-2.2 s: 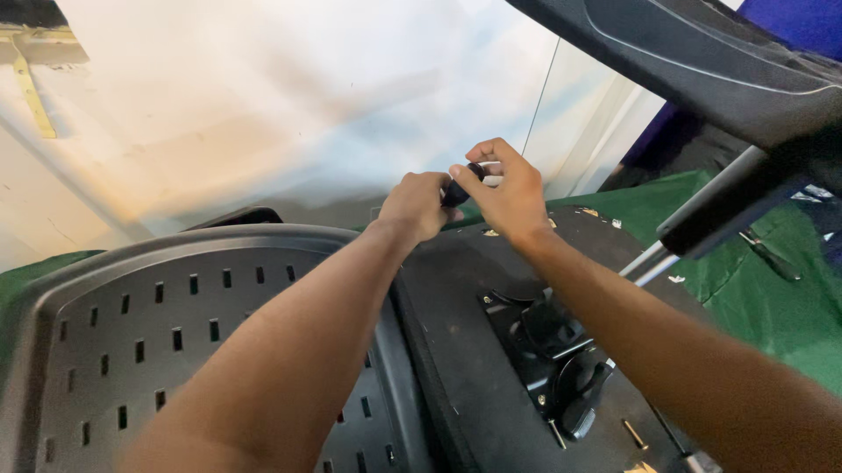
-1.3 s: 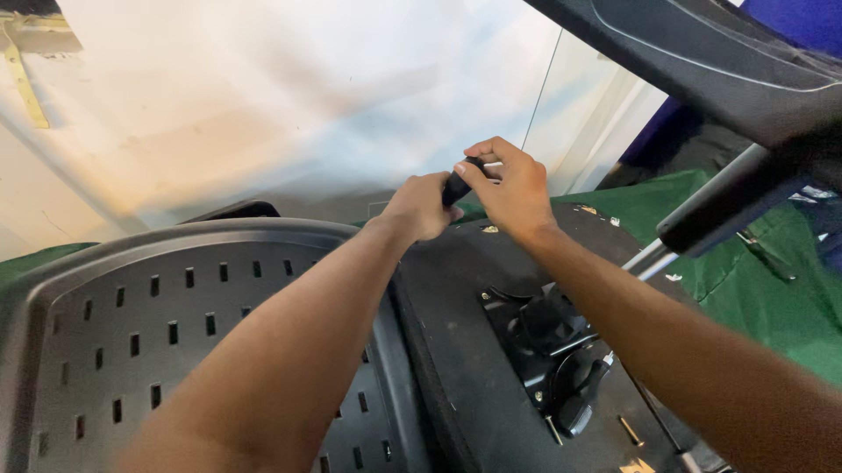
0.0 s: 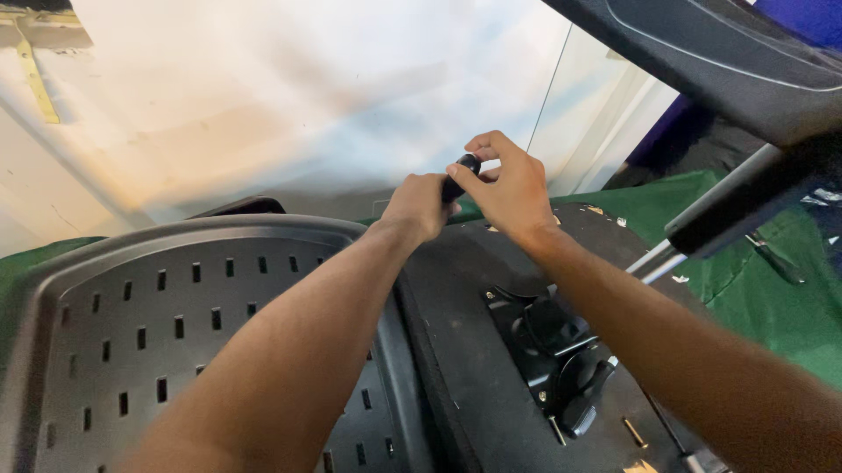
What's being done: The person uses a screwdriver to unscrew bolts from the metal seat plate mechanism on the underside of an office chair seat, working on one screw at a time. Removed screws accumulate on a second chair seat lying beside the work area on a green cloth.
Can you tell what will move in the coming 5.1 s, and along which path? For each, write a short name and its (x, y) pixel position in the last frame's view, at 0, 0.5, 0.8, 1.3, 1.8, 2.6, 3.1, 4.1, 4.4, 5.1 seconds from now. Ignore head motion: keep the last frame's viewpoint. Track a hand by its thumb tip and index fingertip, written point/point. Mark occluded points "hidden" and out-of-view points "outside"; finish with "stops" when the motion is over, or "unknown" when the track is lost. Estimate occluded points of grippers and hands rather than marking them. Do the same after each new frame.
right hand: (453, 172)/(471, 150) (467, 168)/(466, 146) (460, 163)/(470, 140) (469, 166)/(472, 144) (462, 172)/(477, 149) (461, 176)/(470, 150) (466, 177)/(471, 159) (465, 171)/(467, 155) (468, 175)/(464, 155) (462, 172)/(461, 149)

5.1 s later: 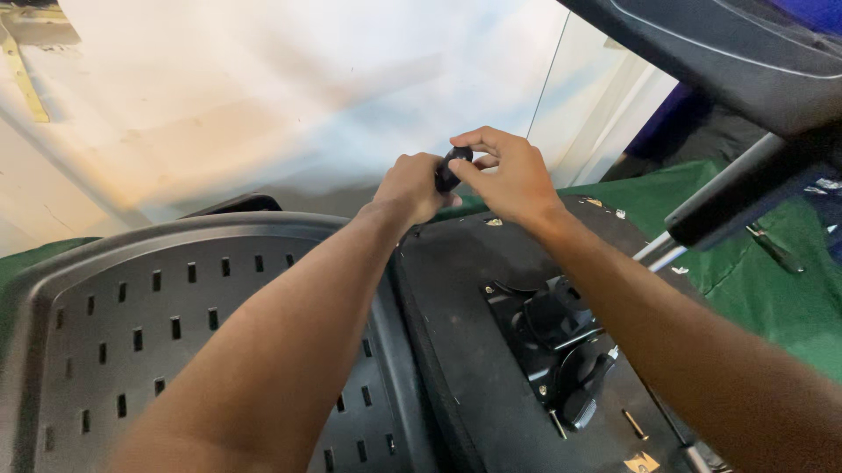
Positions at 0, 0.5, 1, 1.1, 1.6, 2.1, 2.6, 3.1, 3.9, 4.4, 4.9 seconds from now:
left hand: (456, 206)/(448, 182) (451, 205)/(448, 180) (453, 210)/(453, 179) (452, 210)/(448, 186) (465, 216)/(450, 188) (464, 210)/(448, 194) (451, 208)/(438, 190) (452, 211)/(448, 189) (450, 218)/(437, 200) (453, 216)/(450, 196) (454, 217)/(431, 198)
right hand: (454, 165)/(453, 142) (462, 160)/(460, 142) (460, 163)/(460, 145) (461, 163)/(457, 148) (457, 172)/(461, 158) (466, 168)/(472, 148) (460, 175)/(459, 153) stops

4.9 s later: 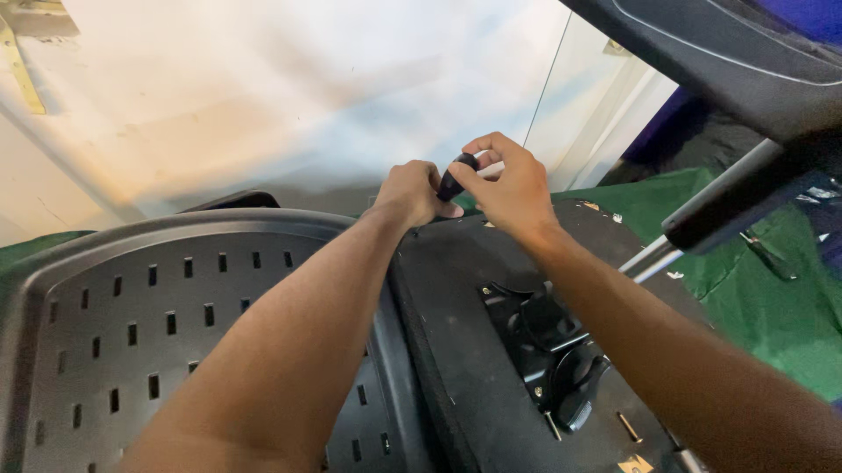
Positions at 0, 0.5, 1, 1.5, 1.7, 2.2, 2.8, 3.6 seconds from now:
black-handled screwdriver: (454, 180) (451, 177) (455, 180) (464, 195) (484, 208) (543, 336) (523, 395) hidden
left hand: (456, 218)/(434, 198) (448, 211)/(436, 197) (448, 214)/(445, 191) (458, 230)/(435, 208) (474, 237)/(456, 207) (511, 344)/(513, 321) (497, 399)/(510, 378) (542, 418)/(535, 388)
right hand: (456, 172)/(465, 156) (454, 166)/(453, 148) (466, 168)/(461, 149) (455, 203)/(455, 192) (490, 208)/(488, 197) (547, 352)/(558, 340) (514, 431)/(540, 411) (645, 411)/(624, 392)

